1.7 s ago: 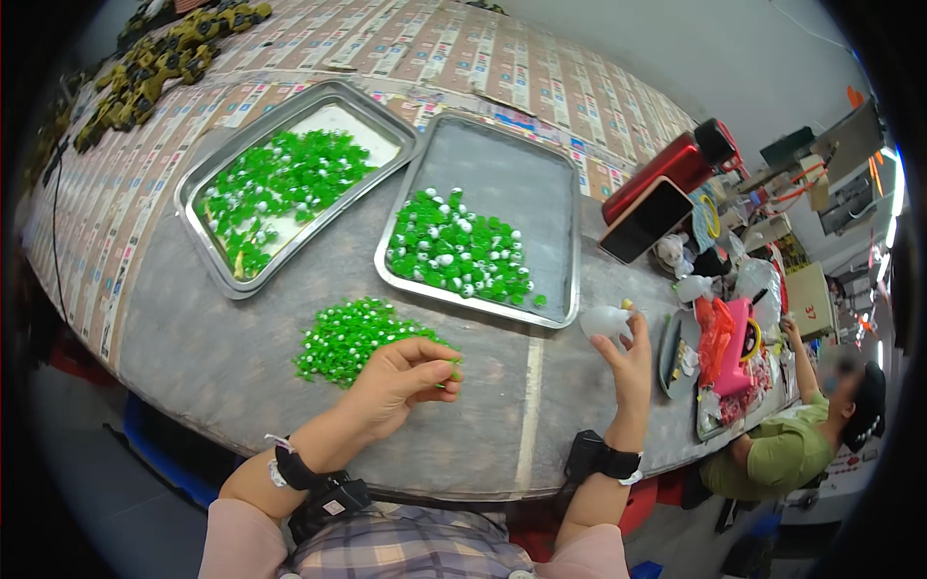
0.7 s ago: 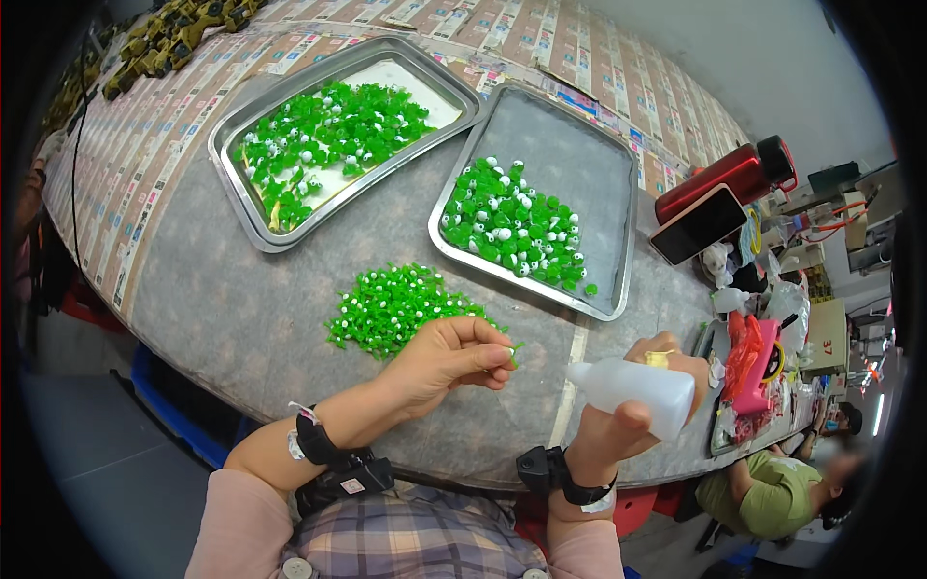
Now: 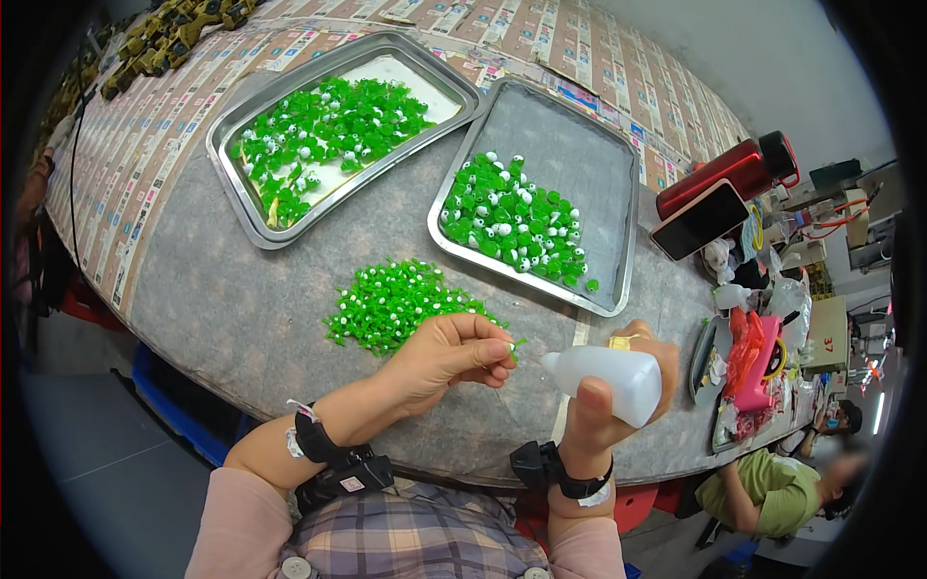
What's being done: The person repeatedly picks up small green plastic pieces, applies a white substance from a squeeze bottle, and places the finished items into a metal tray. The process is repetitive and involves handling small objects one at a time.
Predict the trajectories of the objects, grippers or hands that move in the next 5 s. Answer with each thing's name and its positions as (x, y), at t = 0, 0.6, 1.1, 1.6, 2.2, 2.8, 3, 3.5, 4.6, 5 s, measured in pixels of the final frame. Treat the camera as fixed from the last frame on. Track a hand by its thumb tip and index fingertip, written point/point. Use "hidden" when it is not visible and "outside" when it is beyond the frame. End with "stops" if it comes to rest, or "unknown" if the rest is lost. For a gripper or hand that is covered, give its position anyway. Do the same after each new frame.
translucent white squeeze bottle: (608, 379) (640, 384) (614, 373) (674, 304) (668, 313) (663, 323) stops
green and white plastic bead: (592, 285) (592, 285) (592, 285) (592, 285) (592, 285) (524, 332) (525, 329) (515, 338) hidden hidden
left hand: (502, 342)/(504, 345) (502, 344)/(503, 342) (501, 350)/(507, 339) (496, 341)/(502, 331) (492, 334)/(499, 326) (494, 336)/(501, 330) (492, 332)/(499, 327) (495, 340)/(498, 333) (355, 184)/(377, 176) (481, 316)/(493, 310)
right hand: (575, 392)/(621, 350) (627, 402)/(654, 353) (591, 391)/(629, 344) (668, 309)/(682, 296) (610, 293)/(613, 272) (533, 340)/(533, 311) (534, 339)/(538, 316) (524, 348)/(526, 324) (513, 349)/(519, 336) (510, 349)/(512, 335)

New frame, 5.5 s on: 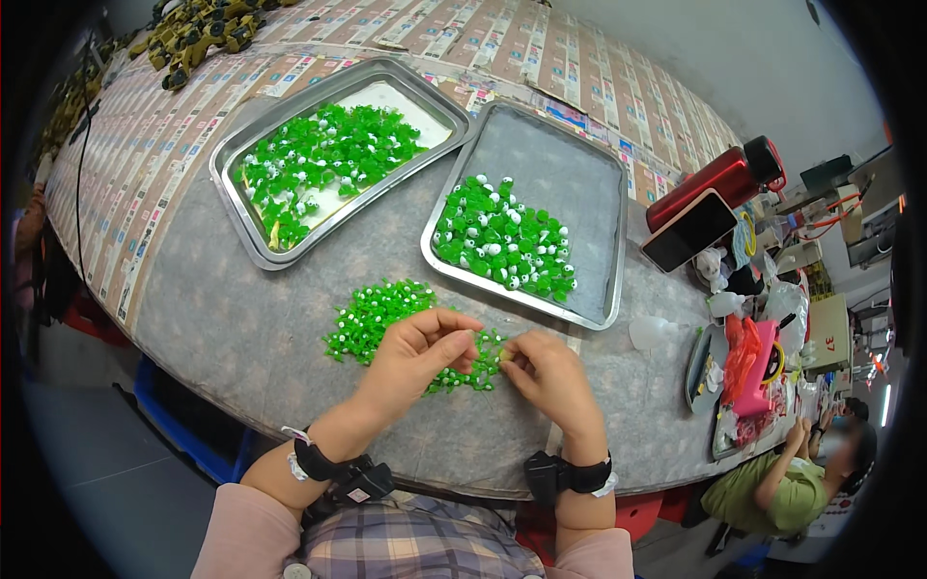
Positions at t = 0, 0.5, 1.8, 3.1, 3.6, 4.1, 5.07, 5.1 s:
translucent white squeeze bottle: (652, 333) (652, 333) (597, 374) (598, 375) (679, 316) (651, 339) stops
left hand: (467, 337)/(478, 326) (484, 357)/(496, 350) (482, 351)/(489, 350) (482, 357)/(490, 346) (480, 351)/(485, 341) (475, 347)/(481, 340) (484, 361)/(490, 354) (484, 362)/(491, 356)
right hand: (508, 366)/(515, 354) (695, 344)/(710, 336) (574, 394)/(615, 347) (586, 392)/(617, 343) (682, 324)/(696, 309) (683, 327)/(706, 312) (571, 321)/(570, 306) (561, 332)/(559, 317)

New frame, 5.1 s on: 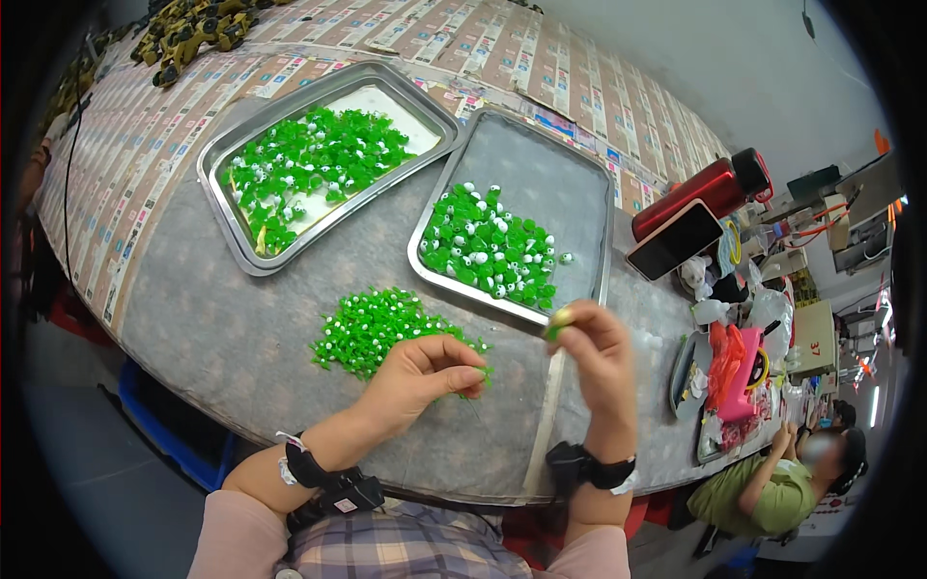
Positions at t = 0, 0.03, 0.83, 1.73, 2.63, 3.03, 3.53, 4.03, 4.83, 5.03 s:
translucent white squeeze bottle: (638, 350) (638, 350) (638, 350) (638, 350) (638, 350) (638, 350) (638, 350) (638, 350) (637, 370) (602, 392)
small green plastic stem: (485, 373) (486, 374) (480, 358) (482, 353) (465, 338) hidden hidden hidden hidden hidden
green and white plastic bead: (552, 333) (540, 344) (493, 353) (494, 358) (475, 334) hidden hidden hidden hidden hidden
small green plastic stem: hidden hidden hidden hidden hidden hidden (498, 374) (475, 355) (480, 358) (484, 362)
left hand: (473, 370)/(479, 364) (474, 372)/(480, 366) (463, 355)/(472, 349) (469, 359)/(470, 351) (456, 336)/(456, 334) (365, 248)/(389, 239) (487, 367)/(502, 359) (464, 350)/(474, 346) (470, 359)/(479, 351) (471, 360)/(477, 357)
right hand: (560, 331)/(559, 317) (550, 343)/(548, 328) (502, 357)/(496, 344) (499, 367)/(505, 345) (511, 354)/(506, 342) (490, 379)/(494, 368) (500, 379)/(509, 368) (680, 343)/(701, 332) (652, 401)/(657, 346) (599, 426)/(621, 370)

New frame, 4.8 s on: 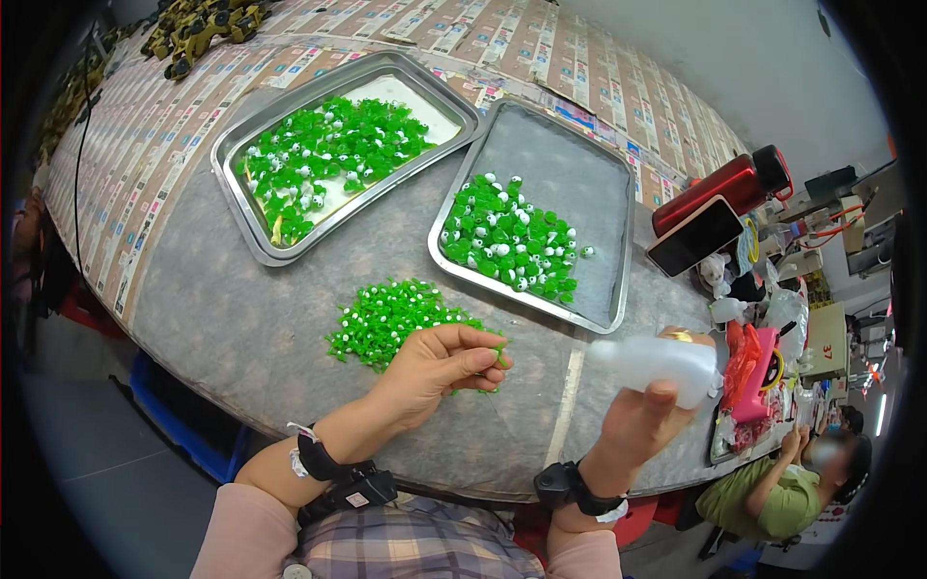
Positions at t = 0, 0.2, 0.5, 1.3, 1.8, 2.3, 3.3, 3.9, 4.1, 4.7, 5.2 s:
translucent white squeeze bottle: (659, 366) (623, 389) (606, 383) (628, 386) (609, 378) (659, 343) stops
small green plastic stem: (498, 352) (502, 356) (503, 358) (503, 359) (503, 358) (498, 353) (506, 374) (500, 346) (501, 346) (499, 363) (482, 332)
green and white plastic bead: (588, 252) (588, 252) (588, 252) (588, 252) (588, 252) (588, 252) (525, 345) (520, 352) (518, 352) (511, 362) (492, 325)
left hand: (488, 353)/(497, 344) (489, 353)/(495, 350) (489, 355)/(496, 354) (490, 357)/(496, 352) (488, 360)/(494, 350) (487, 353)/(493, 345) (494, 369)/(499, 361) (485, 347)/(488, 340) (486, 348)/(490, 341) (493, 370)/(491, 359) (471, 328)/(469, 323)
right hand: (675, 399)/(678, 342) (622, 425)/(642, 366) (594, 411)/(626, 358) (638, 414)/(644, 362) (602, 398)/(634, 347) (654, 343)/(666, 327) (531, 352)/(535, 327) (525, 361)/(530, 338) (522, 360)/(528, 340) (517, 365)/(509, 346) (523, 348)/(517, 337)

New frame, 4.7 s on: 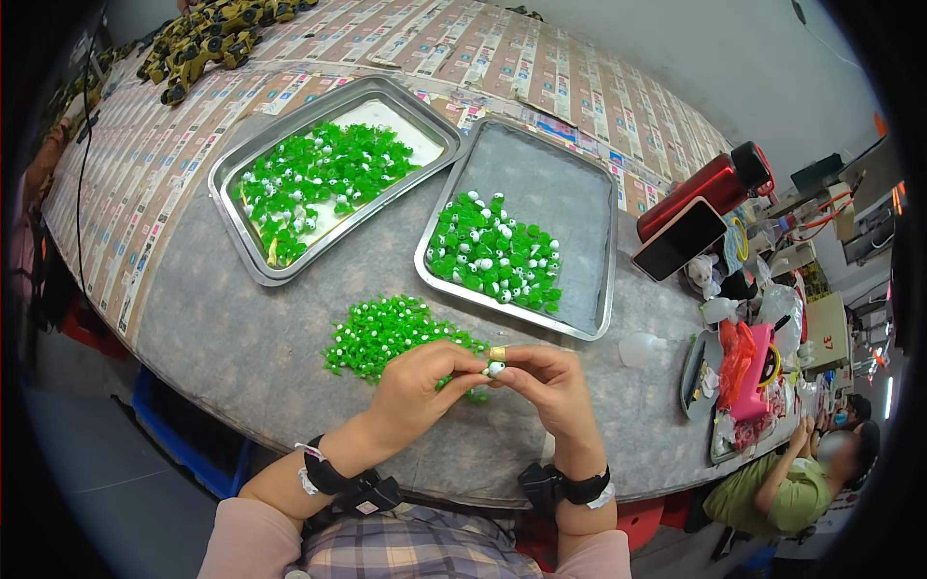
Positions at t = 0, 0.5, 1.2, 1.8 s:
small green plastic stem: (485, 371) (467, 342) hidden hidden
green and white plastic bead: (495, 369) (476, 335) hidden hidden
small green plastic stem: hidden hidden (509, 374) (479, 358)
left hand: (479, 378)/(477, 368) (456, 338)/(455, 334) (489, 389)/(505, 365) (468, 361)/(473, 352)
right hand: (503, 372)/(495, 355) (508, 356)/(503, 346) (505, 379)/(505, 372) (673, 346)/(699, 332)

